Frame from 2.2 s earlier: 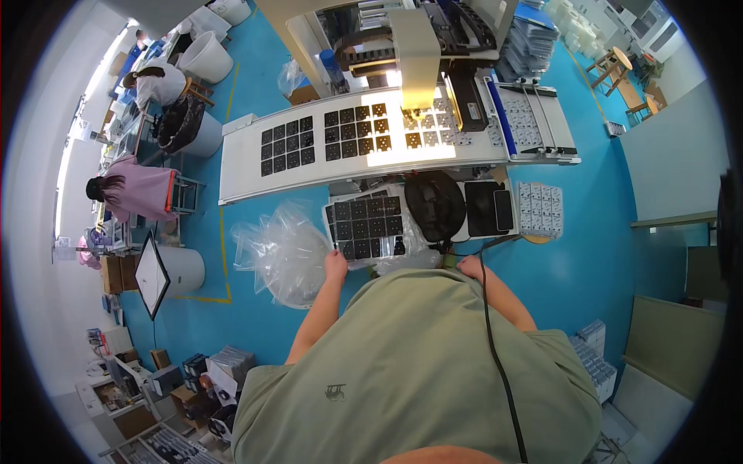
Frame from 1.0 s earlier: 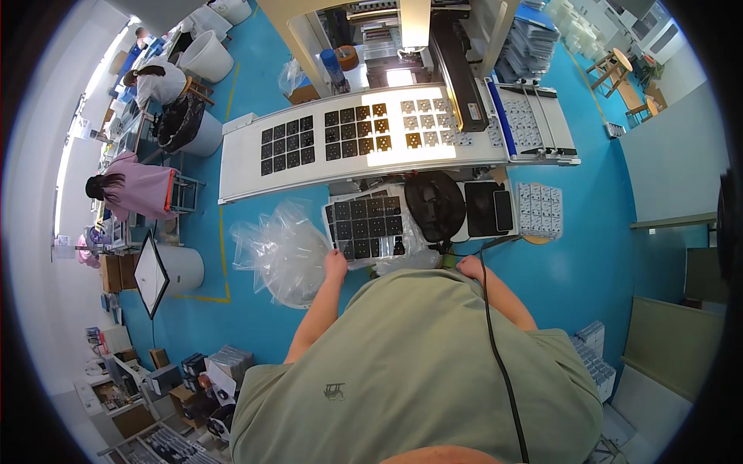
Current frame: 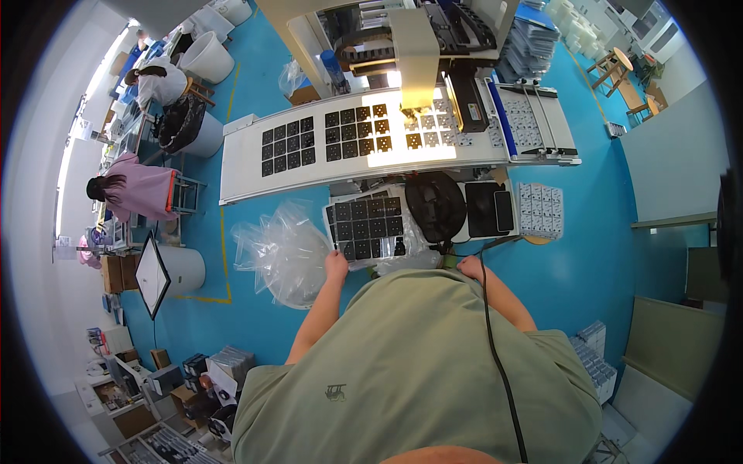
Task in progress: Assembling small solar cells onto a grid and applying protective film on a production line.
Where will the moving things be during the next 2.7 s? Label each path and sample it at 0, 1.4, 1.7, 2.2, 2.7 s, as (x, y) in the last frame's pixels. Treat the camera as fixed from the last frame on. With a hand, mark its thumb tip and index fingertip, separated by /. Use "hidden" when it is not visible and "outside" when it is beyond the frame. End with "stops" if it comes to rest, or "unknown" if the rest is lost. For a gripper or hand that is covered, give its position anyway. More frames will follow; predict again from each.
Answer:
clear sheet with a grid of black squares: (369, 229) (285, 239) (246, 215) (266, 177) (273, 168)
left hand: (343, 253)/(346, 252) (255, 253)/(256, 244) (214, 231)/(215, 224) (231, 192)/(234, 184) (237, 184)/(239, 176)
right hand: (458, 267)/(462, 268) (460, 275)/(465, 277) (462, 282)/(467, 286) (454, 299)/(457, 305) (454, 303)/(455, 309)

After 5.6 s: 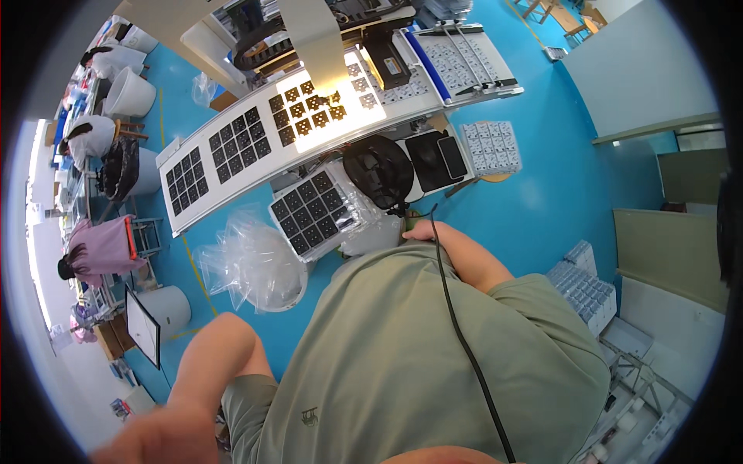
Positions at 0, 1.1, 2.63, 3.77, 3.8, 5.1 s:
clear sheet with a grid of pale gray patterned squares: (450, 64) (450, 64) (450, 64) (450, 64) (450, 64) (503, 47)
right hand: (405, 238)/(418, 239) (428, 243)/(437, 246) (412, 254)/(412, 249) (441, 228)/(445, 229) (453, 222)/(458, 224) (529, 48)/(537, 47)

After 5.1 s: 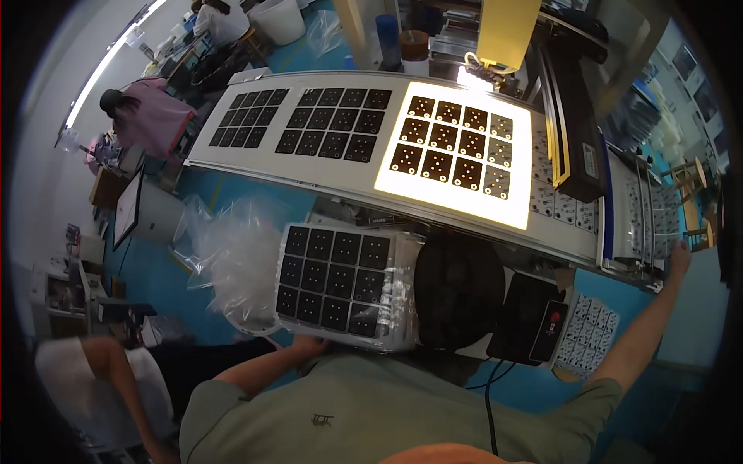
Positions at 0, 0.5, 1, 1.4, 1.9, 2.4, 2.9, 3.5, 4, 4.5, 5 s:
clear sheet with a grid of pale gray patterned squares: (655, 220) (681, 333) (609, 329) (581, 325) (578, 326) (588, 334) (590, 335) (579, 343) stops
left hand: (333, 339)/(332, 325) (325, 329)/(323, 323) (321, 326)/(319, 315) (319, 326)/(317, 317) (317, 325)/(315, 316) (315, 323)/(312, 313) (317, 320)/(315, 309) (330, 331)/(328, 319) (333, 332)/(332, 315) (333, 333)/(333, 319) (330, 337)/(336, 321)
right hand: (676, 237)/(680, 239) (702, 331)/(704, 333) (634, 359)/(632, 356) (603, 349)/(603, 350) (601, 353)/(600, 355) (577, 290)/(593, 284) (564, 299)/(583, 288) outside unknown

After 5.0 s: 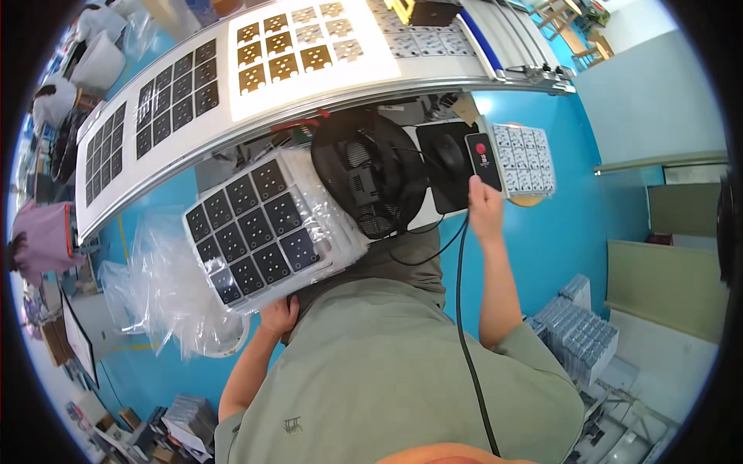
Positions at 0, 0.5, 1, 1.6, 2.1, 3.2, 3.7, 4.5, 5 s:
left hand: (296, 301)/(291, 283) (297, 300)/(294, 278) (298, 297)/(295, 276) (304, 298)/(307, 282) (306, 298)/(307, 279) (303, 295)/(307, 279) (306, 296)/(307, 277) stops
right hand: (477, 178)/(478, 203) (471, 200)/(471, 223) (340, 289)/(347, 284) (278, 285)/(305, 277) (279, 281)/(306, 273) stops

